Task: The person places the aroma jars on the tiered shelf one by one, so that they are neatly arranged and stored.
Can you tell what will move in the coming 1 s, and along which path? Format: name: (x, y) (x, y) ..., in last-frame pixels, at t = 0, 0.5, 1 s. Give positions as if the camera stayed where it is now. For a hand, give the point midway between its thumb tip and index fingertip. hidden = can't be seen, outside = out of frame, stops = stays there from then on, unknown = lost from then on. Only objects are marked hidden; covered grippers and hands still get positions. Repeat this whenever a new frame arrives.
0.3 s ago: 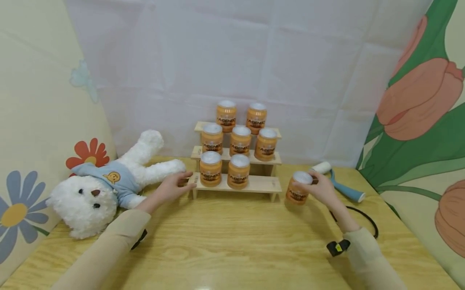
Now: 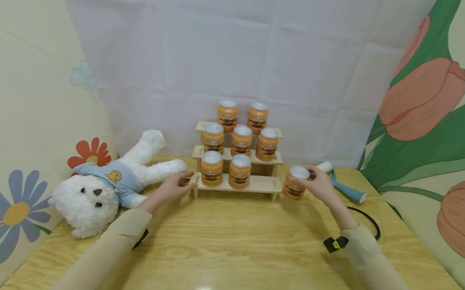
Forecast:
orange aroma jar with white lid: (296, 183) (283, 176) hidden
right hand: (280, 172) (267, 164) unknown

